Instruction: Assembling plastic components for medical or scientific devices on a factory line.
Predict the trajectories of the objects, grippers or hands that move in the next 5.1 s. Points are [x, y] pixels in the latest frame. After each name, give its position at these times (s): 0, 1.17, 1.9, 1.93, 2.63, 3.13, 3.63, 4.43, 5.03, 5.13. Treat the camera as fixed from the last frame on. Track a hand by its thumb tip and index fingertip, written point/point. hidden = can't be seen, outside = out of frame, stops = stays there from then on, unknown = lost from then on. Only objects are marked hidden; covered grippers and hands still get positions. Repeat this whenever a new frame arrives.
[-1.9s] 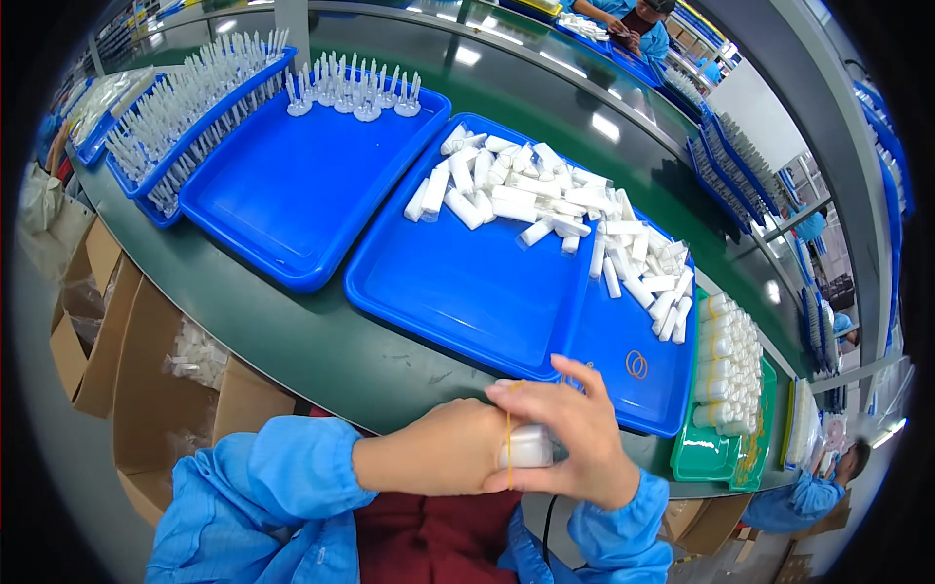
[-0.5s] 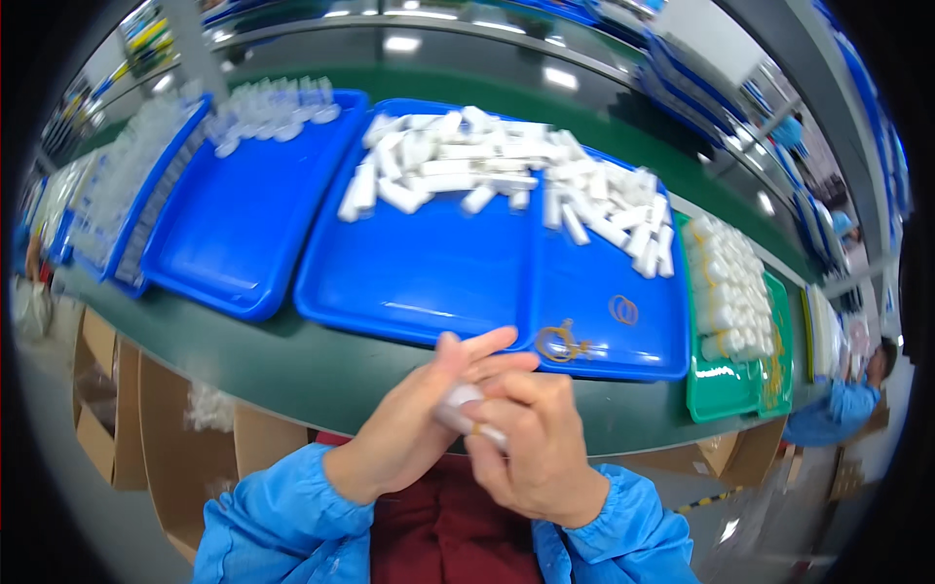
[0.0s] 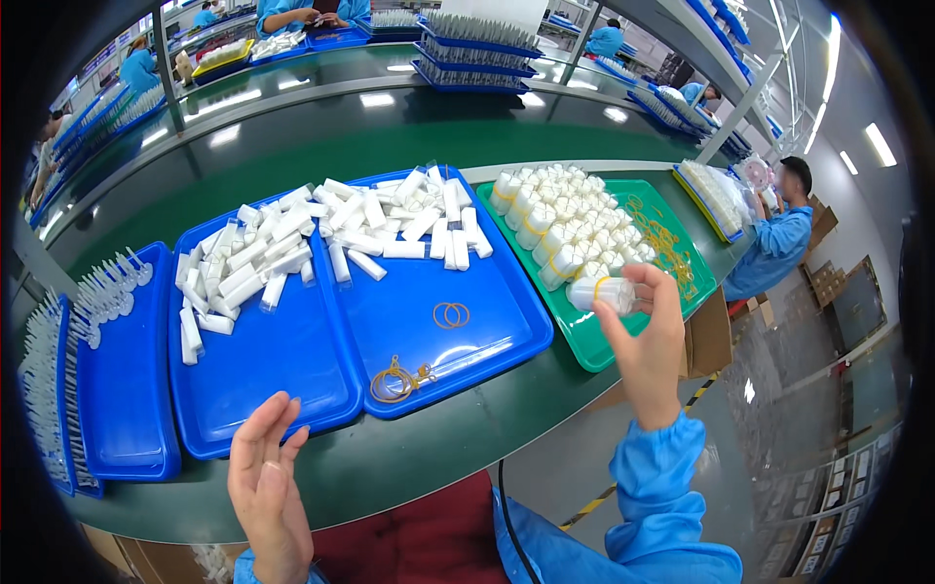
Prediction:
bundle of white tubes: [600, 295] [603, 274] stops
clear pronged plastic base: hidden hidden hidden hidden [283, 496] [321, 505] [300, 492] [335, 514] [342, 510] [345, 510]
white wrapped tube: hidden hidden [285, 352] [278, 353] [313, 394] [330, 429] [300, 458] [342, 485] [342, 477] [344, 477]
white wrapped tube: hidden hidden hidden hidden [266, 292] [266, 292] [264, 291] [320, 443] [334, 449] [335, 460]
left hand: [272, 461]/[274, 397] [301, 462]/[294, 435] [140, 335]/[139, 321] [138, 321]/[138, 307] [294, 517]/[284, 501] [333, 526]/[320, 508] [316, 504]/[292, 501] [344, 534]/[336, 519] stops
right hand: [593, 311]/[623, 270] [478, 304]/[468, 262] [301, 351]/[283, 342] [292, 357]/[273, 346] [307, 373]/[297, 348] [322, 413]/[310, 375] [286, 294]/[289, 274] [298, 387]/[337, 416] [310, 400]/[347, 423] [312, 424]/[346, 429]

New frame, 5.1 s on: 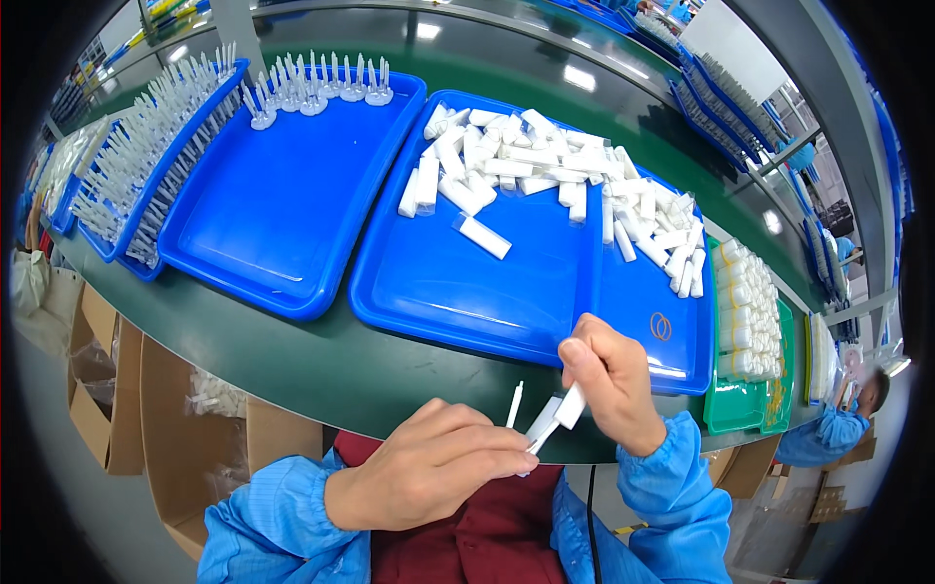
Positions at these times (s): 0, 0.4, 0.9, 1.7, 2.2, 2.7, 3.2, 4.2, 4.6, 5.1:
clear pronged plastic base: [522, 451] [488, 435] [458, 433] [481, 445] [444, 422] [447, 422] [480, 457] [491, 448] [469, 461] [498, 454]
white wrapped tube: [544, 420] [503, 438] [478, 397] [483, 392] [455, 391] [460, 391] hidden hidden hidden hidden
white wrapped tube: [573, 404] [502, 424] [444, 391] hidden hidden hidden hidden hidden hidden hidden
white wrapped tube: [484, 237] [484, 237] [491, 268] [513, 406] [419, 387] [431, 385] [470, 413] hidden hidden hidden
white wrapped tube: hidden hidden hidden hidden hidden [504, 284] [516, 370] [522, 415] hidden hidden
left hand: [500, 469]/[526, 461] [479, 444]/[480, 430] [448, 458]/[470, 437] [473, 459]/[486, 440] [442, 445]/[454, 433] [438, 450]/[463, 428] [463, 485]/[502, 470] [487, 461]/[481, 407] [513, 476]/[519, 440] [546, 477]/[522, 464]
right hand: [552, 357]/[568, 376] [494, 389]/[514, 393] [504, 284]/[486, 224] [496, 408]/[516, 358] [466, 213]/[440, 177] [497, 304]/[499, 271] [511, 342]/[508, 318] [498, 424]/[517, 371] [484, 498]/[505, 422] [626, 380]/[641, 341]

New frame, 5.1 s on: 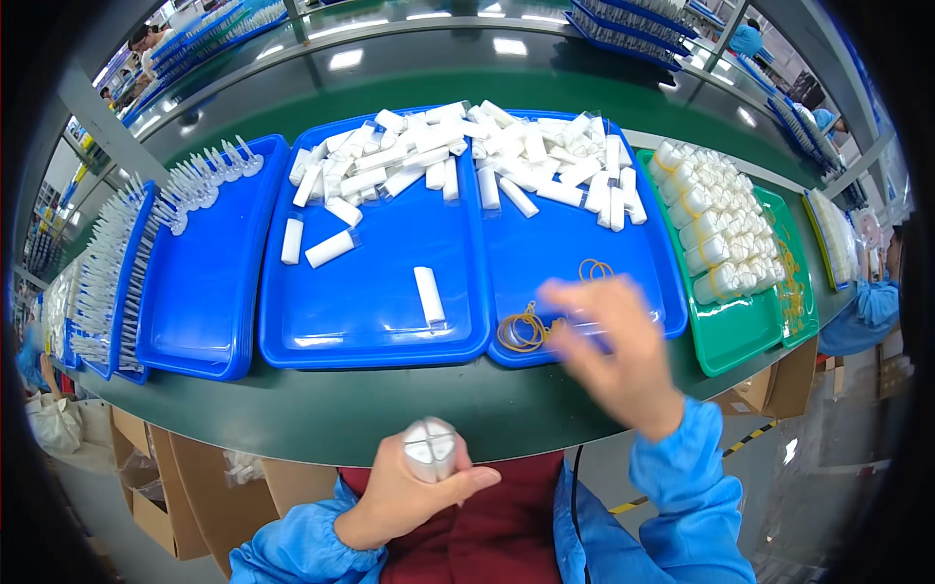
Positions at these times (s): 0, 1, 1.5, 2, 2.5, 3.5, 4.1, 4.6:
clear pronged plastic base: [431, 461] [430, 440] [414, 476] [432, 452] [486, 441] hidden [768, 303] [768, 303]
orange rubber band: [590, 272] [459, 424] [426, 534] [434, 443] [454, 449] hidden hidden hidden
white wrapped tube: [430, 295] [430, 295] [430, 295] [430, 295] [430, 295] [430, 295] [414, 314] [436, 270]
left hand: [490, 477]/[463, 467] [477, 453]/[471, 437] [455, 461]/[455, 472] [462, 426]/[400, 330] [398, 384]/[484, 342] [403, 378]/[404, 347] [222, 219]/[223, 204] [233, 231]/[231, 216]
right hand: [553, 353]/[552, 305] [451, 484]/[418, 392] [458, 545]/[411, 540] [435, 483]/[420, 396] [454, 460]/[451, 419] [771, 269]/[784, 247] [438, 313]/[424, 309] [434, 275]/[442, 219]

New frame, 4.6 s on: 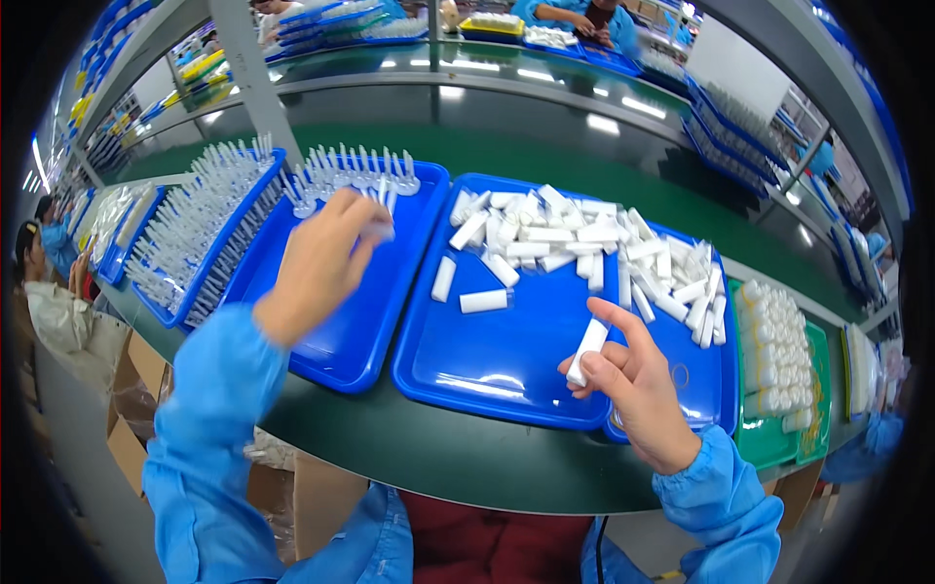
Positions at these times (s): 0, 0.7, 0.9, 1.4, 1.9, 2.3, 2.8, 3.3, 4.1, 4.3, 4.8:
clear pronged plastic base: [380, 219] [522, 492] [521, 497] [447, 451] [473, 485] [504, 502] [464, 499] [445, 477] [497, 518] [504, 517] [471, 493]
white wrapped tube: [587, 353] [583, 423] [586, 430] [467, 418] [498, 456] [527, 480] [490, 476] [457, 443] [493, 481] [498, 479] [481, 468]
white wrapped tube: [484, 301] [484, 301] [484, 301] [484, 301] [538, 396] [560, 453] [481, 470] [442, 439] hidden hidden hidden
white wrapped tube: [443, 279] [443, 279] [443, 279] [443, 279] [443, 279] [443, 279] [443, 279] [452, 286] [556, 455] [530, 501] [446, 462]
left hand: [377, 246]/[382, 232] [514, 511]/[524, 498] [510, 513]/[523, 502] [448, 465]/[456, 464] [459, 500]/[479, 492] [483, 519]/[508, 516] [459, 506]/[455, 496] [435, 490]/[443, 483] [473, 533]/[498, 531] [482, 534]/[503, 523] [470, 512]/[478, 502]
right hand: [588, 358]/[591, 308] [586, 425]/[587, 369] [571, 446]/[584, 382] [500, 333]/[489, 300] [536, 353]/[533, 375] [536, 419]/[551, 427] [485, 448]/[505, 446] [476, 288]/[443, 266] [540, 431]/[547, 442] [510, 484]/[521, 481] [506, 271]/[514, 260]

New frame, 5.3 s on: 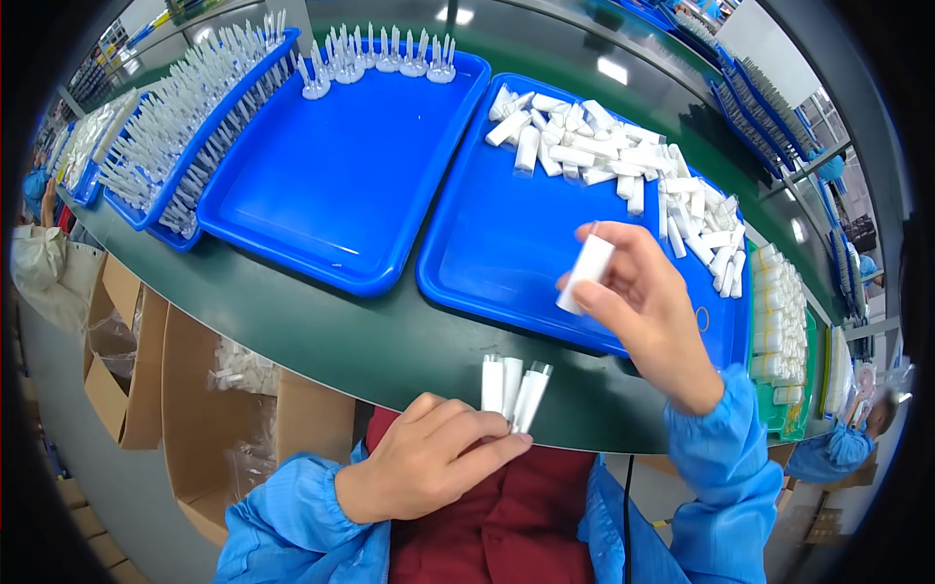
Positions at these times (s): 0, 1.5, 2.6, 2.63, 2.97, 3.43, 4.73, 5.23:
clear pronged plastic base: [507, 429] [578, 442] [576, 435] [571, 435] [569, 449] [590, 455] [783, 414] [786, 405]
white wrapped tube: [586, 273] [591, 431] hidden hidden hidden hidden hidden hidden
orange rubber band: [701, 318] [701, 318] [633, 421] [634, 413] [610, 387] hidden [785, 414] hidden
left hand: [489, 454]/[525, 440] [608, 461]/[605, 445] [592, 450]/[600, 428] [583, 454]/[592, 431] [582, 458]/[578, 437] [612, 410]/[620, 428] [657, 471]/[679, 409] [596, 432]/[608, 392]
right hand: [575, 296]/[575, 242] [595, 459]/[619, 399] [619, 487]/[616, 381] [636, 483]/[621, 374] [620, 424]/[622, 341] [605, 444]/[638, 409] [784, 423]/[806, 421] [795, 401]/[809, 392]

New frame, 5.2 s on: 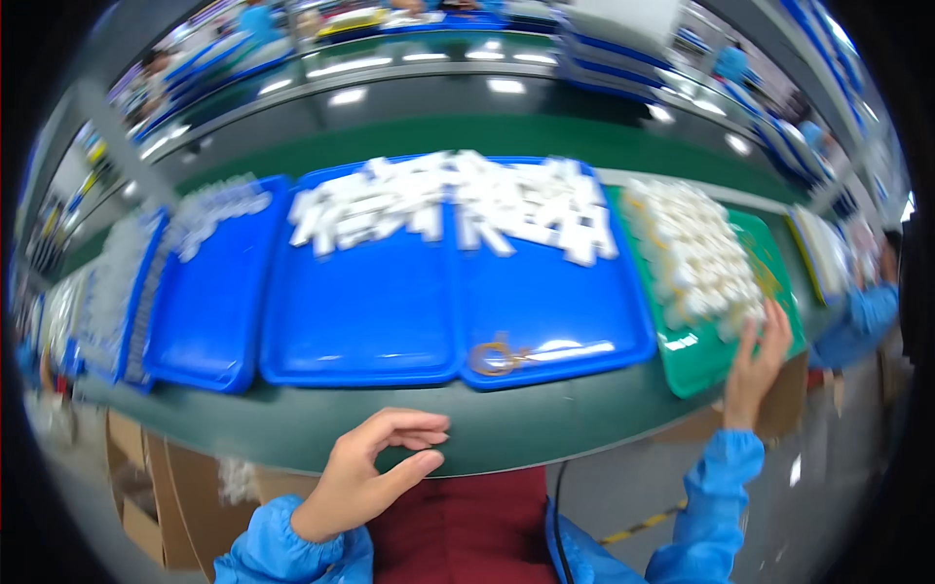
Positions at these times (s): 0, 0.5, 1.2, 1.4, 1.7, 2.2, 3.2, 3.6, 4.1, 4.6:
clear pronged plastic base: [250, 203] [250, 203] [258, 182] [251, 193] [224, 286] [381, 468] [308, 436] [314, 440] [370, 441] [338, 422]
white wrapped tube: hidden hidden [378, 313] [417, 343] [419, 356] [456, 380] [338, 403] [345, 405] [355, 397] [364, 390]
white wrapped tube: hidden hidden [347, 287] [347, 287] [347, 287] [347, 287] [344, 287] [377, 318] [415, 401] [354, 396]
left hand: [435, 458]/[438, 418] [336, 440]/[336, 402] [265, 207]/[269, 194] [257, 218]/[260, 207] [236, 293]/[229, 282] [403, 493]/[390, 464] [337, 450]/[314, 445] [341, 458]/[324, 436] [389, 465]/[380, 439] [353, 441]/[344, 426]
right hand: [754, 320]/[767, 301] [371, 222]/[344, 200] [383, 336]/[380, 306] [410, 359]/[415, 334] [416, 365]/[416, 326] [467, 348]/[444, 323] [339, 286]/[342, 264] [366, 320]/[350, 287] [400, 393]/[402, 342] [382, 304]/[388, 288]

